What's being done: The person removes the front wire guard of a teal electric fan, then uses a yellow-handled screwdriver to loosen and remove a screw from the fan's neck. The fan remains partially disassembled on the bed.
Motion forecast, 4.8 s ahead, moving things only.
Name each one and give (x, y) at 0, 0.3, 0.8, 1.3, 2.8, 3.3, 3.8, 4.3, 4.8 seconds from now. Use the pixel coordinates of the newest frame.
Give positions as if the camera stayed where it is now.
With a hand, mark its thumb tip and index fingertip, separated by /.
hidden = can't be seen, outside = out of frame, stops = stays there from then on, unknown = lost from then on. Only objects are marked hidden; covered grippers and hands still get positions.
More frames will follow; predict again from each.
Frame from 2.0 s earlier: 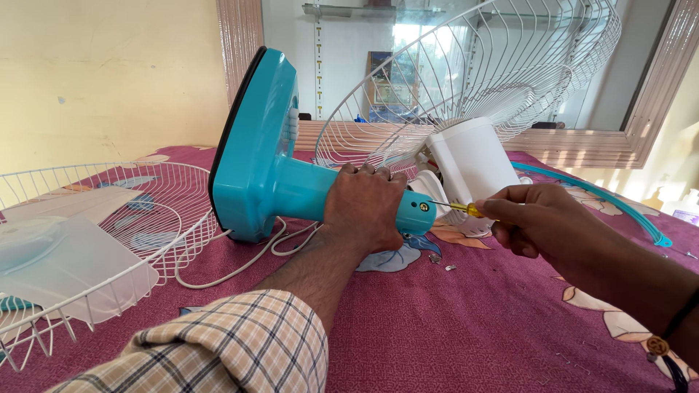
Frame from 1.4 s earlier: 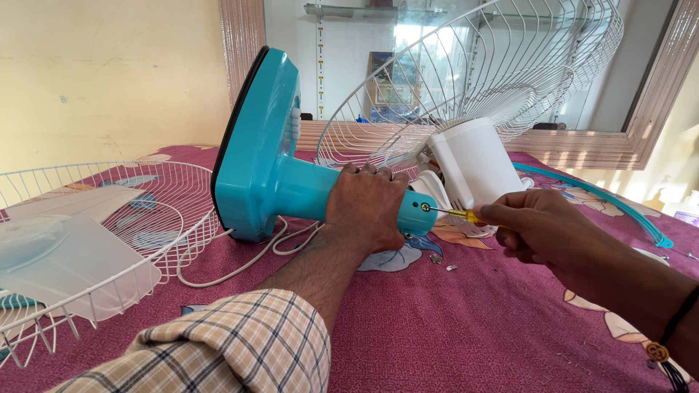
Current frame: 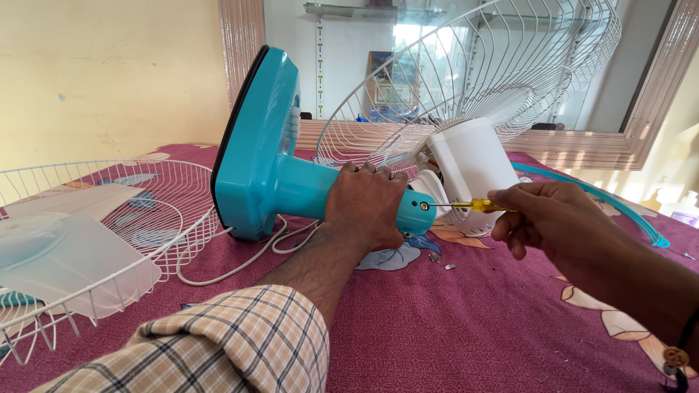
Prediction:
yellow-handled screwdriver: (479, 205) (474, 208) (470, 206) (475, 205) (488, 201) (478, 209) (471, 203) (456, 190) (479, 203)
right hand: (500, 192)/(490, 213) (489, 194)/(481, 219) (473, 191)/(474, 224) (482, 189)/(482, 221) (505, 186)/(491, 214) (496, 195)/(483, 226) (473, 191)/(482, 220) (459, 199)/(444, 191) (487, 186)/(486, 217)

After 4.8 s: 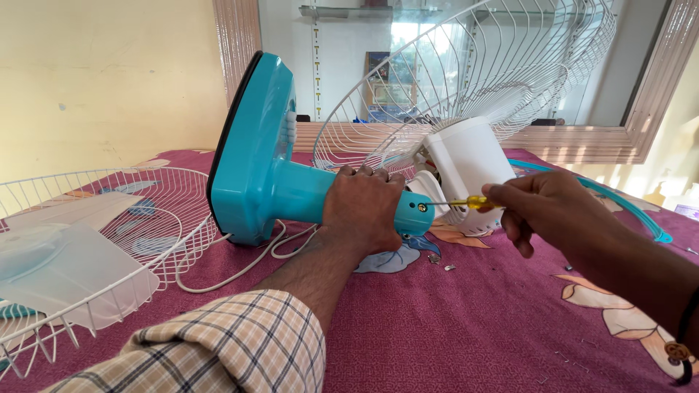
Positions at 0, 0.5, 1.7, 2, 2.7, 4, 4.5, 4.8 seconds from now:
teal electric fan: (320, 193) (320, 192) (334, 190) (334, 189) (333, 190) (332, 189) stops
yellow-handled screwdriver: (478, 202) (474, 206) (470, 186) (467, 178) (474, 171) (472, 183) (482, 179) (482, 179)
long brass screw: (422, 207) (423, 207) (421, 194) (422, 192) (421, 193) (420, 190) (419, 184) (417, 182)
left hand: (391, 242)/(391, 187) (392, 242)/(396, 184) (404, 183)/(404, 202) (403, 181)/(402, 198) (400, 180)/(400, 203) (395, 178)/(405, 199) (393, 180)/(400, 197) (390, 179)/(395, 198)
right hand: (486, 185)/(486, 216) (479, 193)/(482, 224) (469, 182)/(484, 190) (467, 174)/(479, 182) (480, 176)/(484, 170) (478, 173)/(483, 189) (490, 169)/(493, 182) (490, 170)/(493, 183)

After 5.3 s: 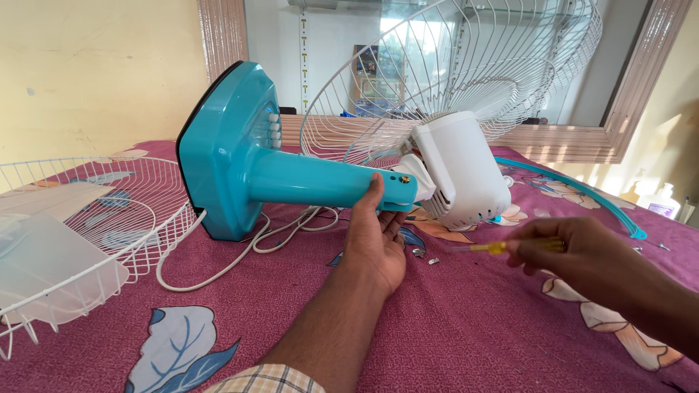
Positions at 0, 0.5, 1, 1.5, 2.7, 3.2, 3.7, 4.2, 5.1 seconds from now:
yellow-handled screwdriver: (502, 248) (503, 268) stops
long brass screw: (404, 179) (404, 179) (405, 180) (407, 182) (471, 204) (461, 226) (475, 227) (538, 237) (603, 271)
left hand: (377, 178)/(387, 193) (359, 172)/(364, 196) (354, 173)/(361, 188) (365, 178)/(367, 191) (383, 237)/(356, 218) (389, 243)/(388, 233) (373, 242)/(375, 233) (417, 228)/(420, 218) (594, 261)/(614, 194)
right hand: (516, 249)/(513, 255) (492, 253)/(492, 242) (410, 182)/(411, 166) (405, 184)/(413, 180) (495, 212)/(491, 210) (476, 233)/(478, 233) (493, 230)/(489, 226) (557, 245)/(554, 251) (619, 282)/(623, 257)

